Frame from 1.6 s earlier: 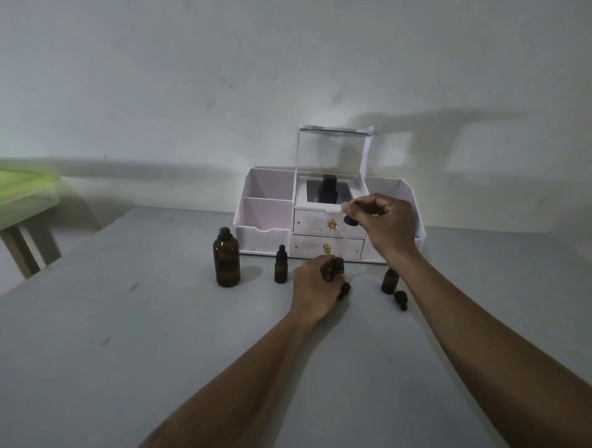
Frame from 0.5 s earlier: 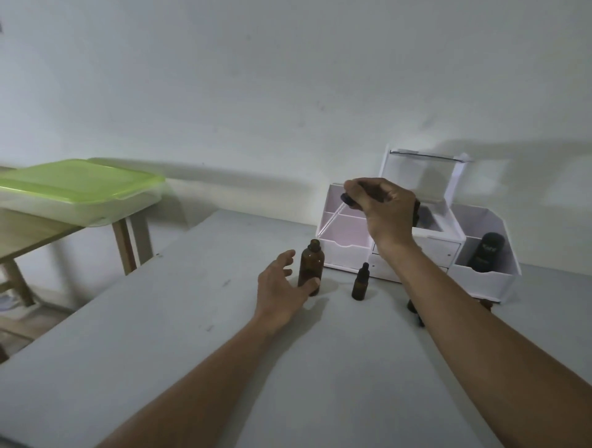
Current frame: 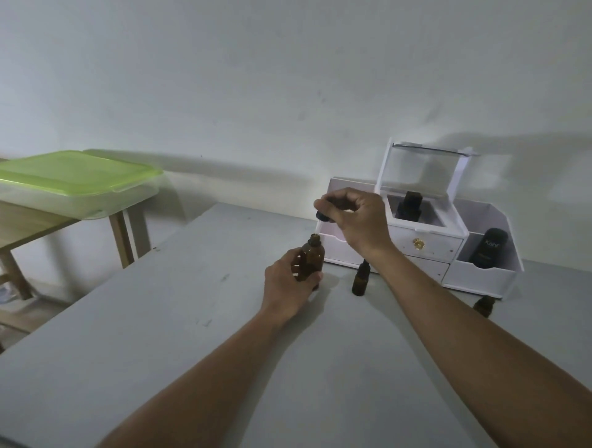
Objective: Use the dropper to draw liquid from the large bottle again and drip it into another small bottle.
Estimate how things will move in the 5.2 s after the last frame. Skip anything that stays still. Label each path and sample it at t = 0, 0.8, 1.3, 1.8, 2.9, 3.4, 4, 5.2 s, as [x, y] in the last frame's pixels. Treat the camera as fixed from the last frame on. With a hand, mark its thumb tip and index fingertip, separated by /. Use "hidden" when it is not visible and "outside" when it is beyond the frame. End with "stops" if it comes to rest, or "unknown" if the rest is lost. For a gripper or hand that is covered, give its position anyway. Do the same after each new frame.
large glass dropper with black cap: [324, 215] [314, 240] [326, 207] [407, 183] [447, 244] [445, 247] [444, 246] [340, 201]
left hand: [322, 271]/[304, 248] [321, 273]/[306, 249] [319, 275]/[298, 243] [377, 293]/[370, 282] [425, 297]/[416, 279] [425, 296]/[416, 278] [424, 295]/[416, 279] [326, 273]/[299, 244]
right hand: [318, 203]/[320, 203] [308, 225]/[311, 229] [322, 193]/[326, 191] [405, 165]/[410, 162] [447, 226]/[448, 228] [446, 228]/[447, 233] [442, 226]/[445, 230] [338, 186]/[342, 180]

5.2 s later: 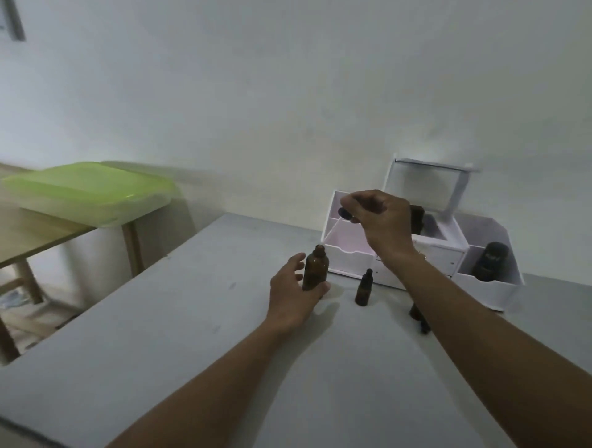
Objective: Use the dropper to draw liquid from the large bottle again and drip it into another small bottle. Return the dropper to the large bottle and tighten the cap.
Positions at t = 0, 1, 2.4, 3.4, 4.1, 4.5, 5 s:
large glass dropper with black cap: [345, 213] [319, 249] stops
small black dropper cap: [425, 327] [425, 327] [463, 281] [431, 284] [426, 289] stops
left hand: [330, 282]/[305, 253] [340, 301]/[330, 289] [436, 307]/[416, 280] [428, 306]/[430, 295] stops
right hand: [343, 199]/[347, 194] [395, 278]/[396, 273] [472, 274]/[461, 270] [425, 288]/[430, 274] [420, 289]/[432, 269] [427, 291]/[428, 272] [421, 288]/[430, 275]

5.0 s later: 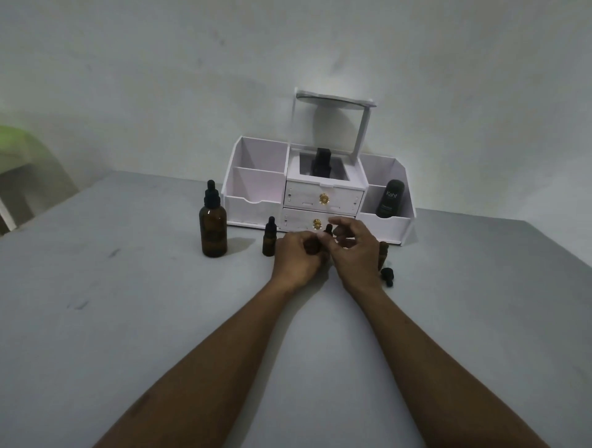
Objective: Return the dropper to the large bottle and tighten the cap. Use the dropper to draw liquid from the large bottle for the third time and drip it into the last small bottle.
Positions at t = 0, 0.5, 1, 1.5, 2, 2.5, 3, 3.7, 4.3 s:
large glass dropper with black cap: [212, 199] [212, 199] [212, 199] [212, 200] [214, 202] [225, 138] [369, 148] [422, 202] [408, 211]
left hand: [329, 250]/[332, 239] [329, 250]/[332, 240] [286, 257]/[277, 240] [225, 239]/[193, 207] [226, 236]/[209, 219] [223, 241]/[194, 212] [300, 253]/[288, 235] [398, 260]/[386, 244] [387, 258]/[382, 246]
right hand: [323, 230]/[332, 216] [324, 233]/[330, 221] [324, 216]/[333, 199] [207, 183]/[220, 170] [208, 184]/[212, 184] [219, 119]/[223, 120] [372, 130]/[369, 131] [424, 188]/[422, 188] [410, 198]/[410, 199]

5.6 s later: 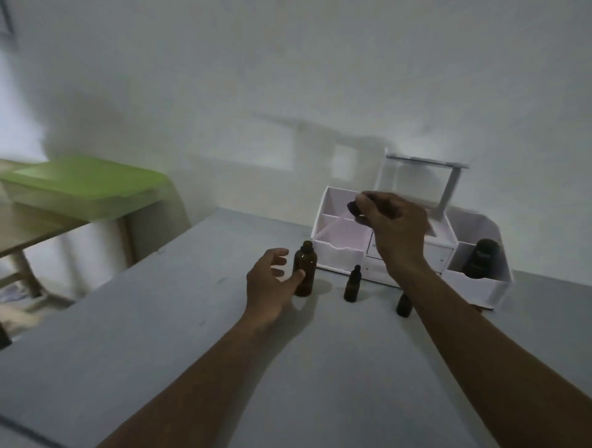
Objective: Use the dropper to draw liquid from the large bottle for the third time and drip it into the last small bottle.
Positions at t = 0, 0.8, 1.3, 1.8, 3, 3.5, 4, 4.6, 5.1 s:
large glass dropper with black cap: [354, 209] [307, 238] [308, 246] [308, 245] [520, 260] [516, 268] [518, 269] [504, 275] [511, 249]
left hand: [303, 271]/[289, 251] [313, 275]/[299, 254] [314, 275]/[301, 255] [314, 275]/[300, 255] [486, 326]/[457, 293] [489, 325]/[472, 304] [489, 326]/[474, 309] [488, 326]/[473, 308] [479, 321]/[460, 297]
right hand: [361, 199]/[362, 192] [307, 225]/[307, 223] [309, 232]/[309, 235] [308, 230]/[308, 229] [519, 246]/[519, 242] [518, 252]/[518, 248] [519, 251]/[521, 251] [505, 259]/[506, 264] [518, 231]/[515, 232]

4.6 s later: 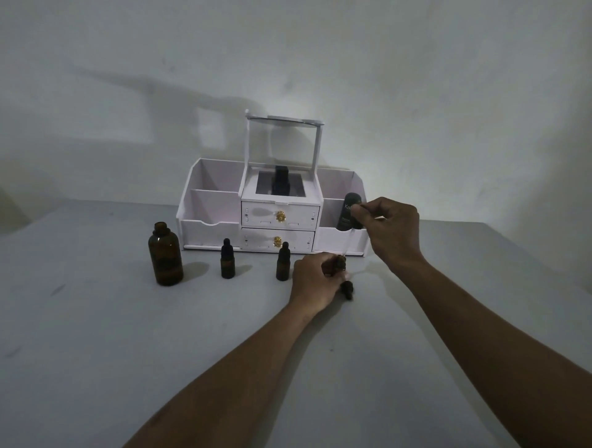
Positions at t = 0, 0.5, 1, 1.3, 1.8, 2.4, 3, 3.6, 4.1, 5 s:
large glass dropper with black cap: [356, 222] [352, 196] [223, 181] [183, 172] [173, 175] [156, 227] [157, 227] [158, 178] [309, 143] [362, 216]
left hand: [352, 271]/[341, 258] [339, 269]/[326, 250] [164, 270]/[159, 262] [150, 261]/[134, 245] [176, 262]/[156, 233] [174, 256]/[158, 239] [173, 257]/[158, 239] [167, 253]/[137, 225] [297, 270]/[288, 245] [347, 270]/[342, 259]
right hand: [355, 207]/[357, 212] [354, 177]/[354, 180] [224, 167]/[227, 163] [181, 157]/[187, 150] [167, 157]/[173, 154] [148, 208]/[154, 206] [150, 209]/[155, 214] [148, 161]/[156, 159] [309, 123]/[310, 123] [360, 201]/[363, 202]

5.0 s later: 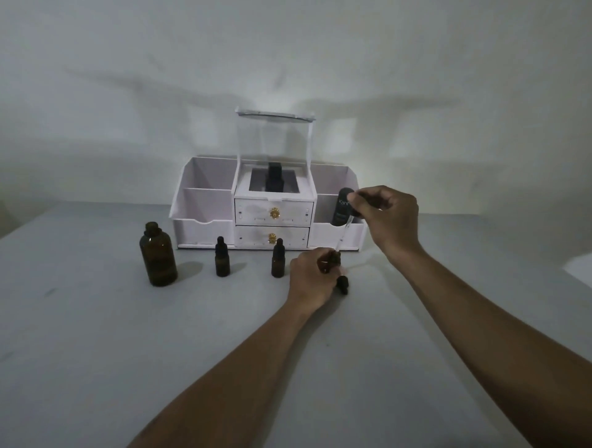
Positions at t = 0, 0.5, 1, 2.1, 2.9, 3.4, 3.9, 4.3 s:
large glass dropper with black cap: [354, 210] [354, 213] [353, 214] [347, 193] [163, 170] [149, 177] [147, 226] [147, 226]
left hand: [342, 264]/[336, 254] [340, 265]/[336, 255] [340, 265]/[336, 253] [331, 273]/[319, 253] [150, 270]/[127, 249] [172, 257]/[155, 239] [170, 257]/[154, 240] [152, 269]/[122, 239]
right hand: [353, 195]/[355, 195] [352, 196]/[355, 202] [349, 196]/[352, 200] [345, 175]/[349, 178] [162, 154]/[168, 150] [146, 158]/[148, 156] [138, 215]/[144, 213] [177, 219]/[186, 207]

